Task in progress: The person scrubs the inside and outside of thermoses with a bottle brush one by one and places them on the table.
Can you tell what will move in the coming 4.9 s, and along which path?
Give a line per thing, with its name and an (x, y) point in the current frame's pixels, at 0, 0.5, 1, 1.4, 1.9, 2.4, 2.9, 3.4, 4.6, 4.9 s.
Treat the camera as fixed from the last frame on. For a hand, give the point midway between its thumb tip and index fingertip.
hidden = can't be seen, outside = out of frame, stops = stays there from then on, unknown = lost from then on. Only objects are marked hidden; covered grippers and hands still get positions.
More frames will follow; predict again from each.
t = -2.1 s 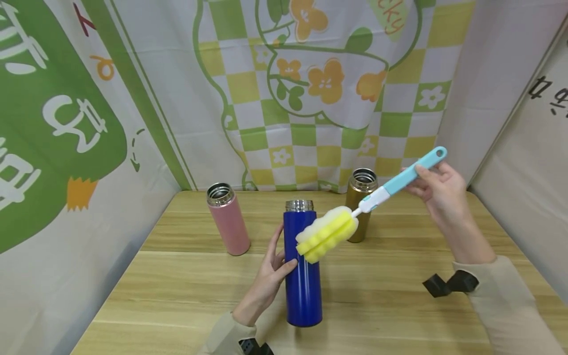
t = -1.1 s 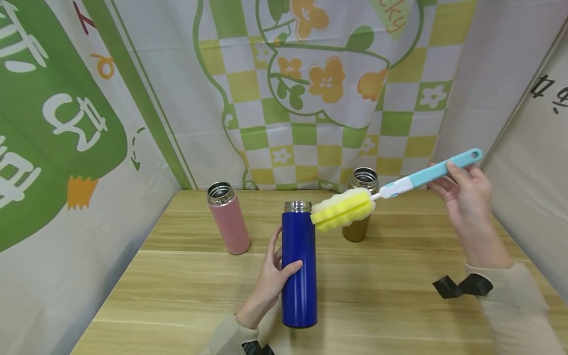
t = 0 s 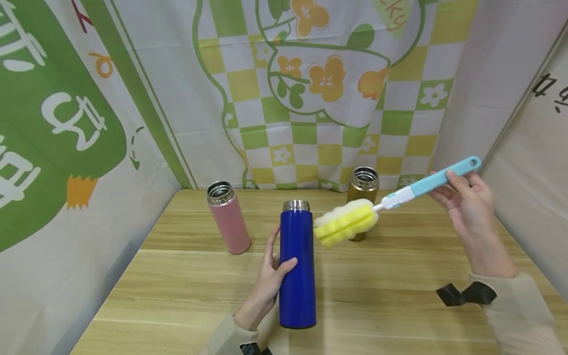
blue thermos: (297, 266) (304, 269) (302, 264) (300, 259) (302, 261) (303, 267) (302, 270) (302, 270) (276, 230) (272, 226)
sponge bottle brush with light blue handle: (395, 199) (386, 186) (381, 205) (375, 238) (370, 245) (376, 218) (380, 196) (385, 187) (392, 229) (387, 235)
left hand: (279, 240) (285, 244) (280, 240) (278, 237) (281, 238) (283, 243) (282, 246) (282, 246) (252, 217) (248, 214)
right hand: (438, 172) (428, 160) (419, 173) (400, 190) (392, 196) (407, 179) (418, 166) (429, 166) (429, 199) (420, 203)

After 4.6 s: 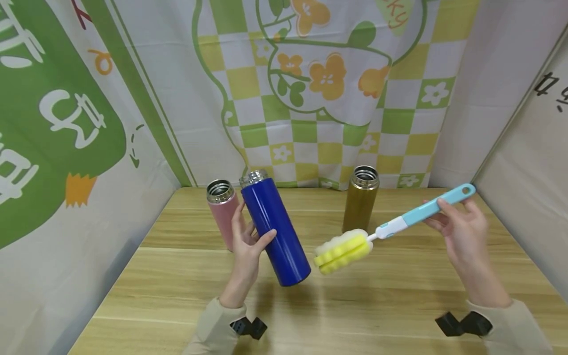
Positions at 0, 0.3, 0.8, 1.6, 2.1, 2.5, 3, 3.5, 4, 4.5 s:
blue thermos: (275, 229) (271, 225) (269, 222) (267, 219) (266, 222) (268, 221) (266, 219) (266, 218) (278, 213) (278, 208)
sponge bottle brush with light blue handle: (391, 228) (387, 234) (379, 232) (367, 244) (382, 234) (370, 236) (358, 249) (395, 233) (417, 235) (421, 239)
left hand: (251, 216) (247, 212) (243, 212) (243, 213) (241, 216) (241, 216) (243, 214) (249, 214) (267, 209) (269, 203)
right hand: (429, 198) (420, 202) (411, 207) (401, 219) (416, 214) (401, 215) (391, 221) (433, 215) (456, 215) (460, 217)

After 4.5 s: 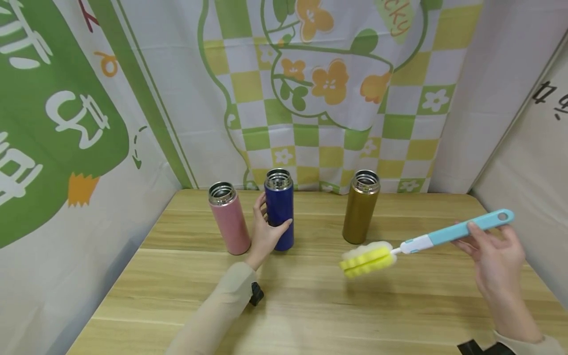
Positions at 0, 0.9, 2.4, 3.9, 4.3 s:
gold thermos: (360, 208) (360, 208) (360, 208) (358, 211) (347, 219)
sponge bottle brush with light blue handle: (422, 243) (420, 243) (430, 248) (433, 249) (438, 249)
left hand: (271, 205) (265, 211) (319, 215) (349, 201) (339, 208)
right hand: (460, 221) (458, 221) (466, 221) (467, 221) (474, 221)

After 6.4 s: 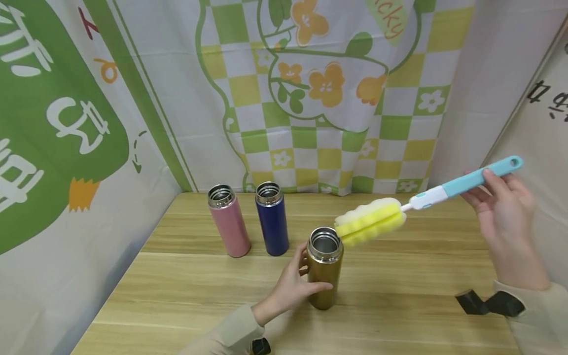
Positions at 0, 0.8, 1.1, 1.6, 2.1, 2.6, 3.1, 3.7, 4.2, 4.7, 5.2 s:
gold thermos: (324, 269) (323, 270) (324, 270) (323, 272) (324, 274) (324, 272) (324, 270) (323, 270) (319, 263) (314, 263) (302, 270)
sponge bottle brush with light blue handle: (428, 198) (407, 186) (397, 177) (366, 170) (336, 180) (330, 197) (327, 225) (331, 239) (339, 238) (353, 236) (362, 242)
left hand: (314, 259) (314, 259) (314, 259) (314, 258) (315, 259) (316, 259) (315, 259) (316, 260) (312, 258) (306, 263) (299, 270)
right hand: (473, 173) (448, 149) (434, 130) (384, 109) (331, 124) (319, 151) (315, 188) (322, 209) (345, 204) (373, 209) (397, 215)

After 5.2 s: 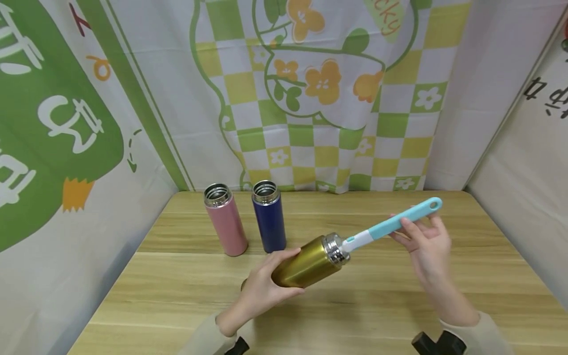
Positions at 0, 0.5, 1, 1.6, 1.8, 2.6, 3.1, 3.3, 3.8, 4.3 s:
sponge bottle brush with light blue handle: (359, 241) (376, 237) (366, 239) (350, 247) (350, 247) (365, 241) (383, 236) (383, 236) (375, 237) (363, 241)
right hand: (394, 213) (413, 212) (401, 215) (368, 232) (368, 232) (401, 218) (417, 215) (417, 214) (408, 215) (396, 218)

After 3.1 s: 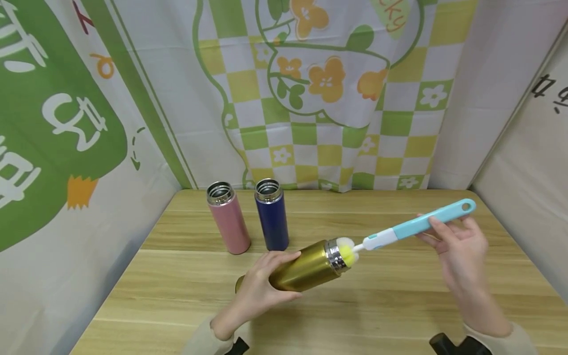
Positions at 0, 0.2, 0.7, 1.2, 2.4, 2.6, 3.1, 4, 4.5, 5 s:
sponge bottle brush with light blue handle: (387, 236) (387, 236) (378, 236) (367, 241) (355, 250) (361, 247) (378, 240) (373, 240) (356, 248) (358, 249)
right hand: (421, 215) (421, 214) (412, 215) (400, 218) (386, 232) (395, 225) (415, 216) (406, 218) (374, 233) (380, 231)

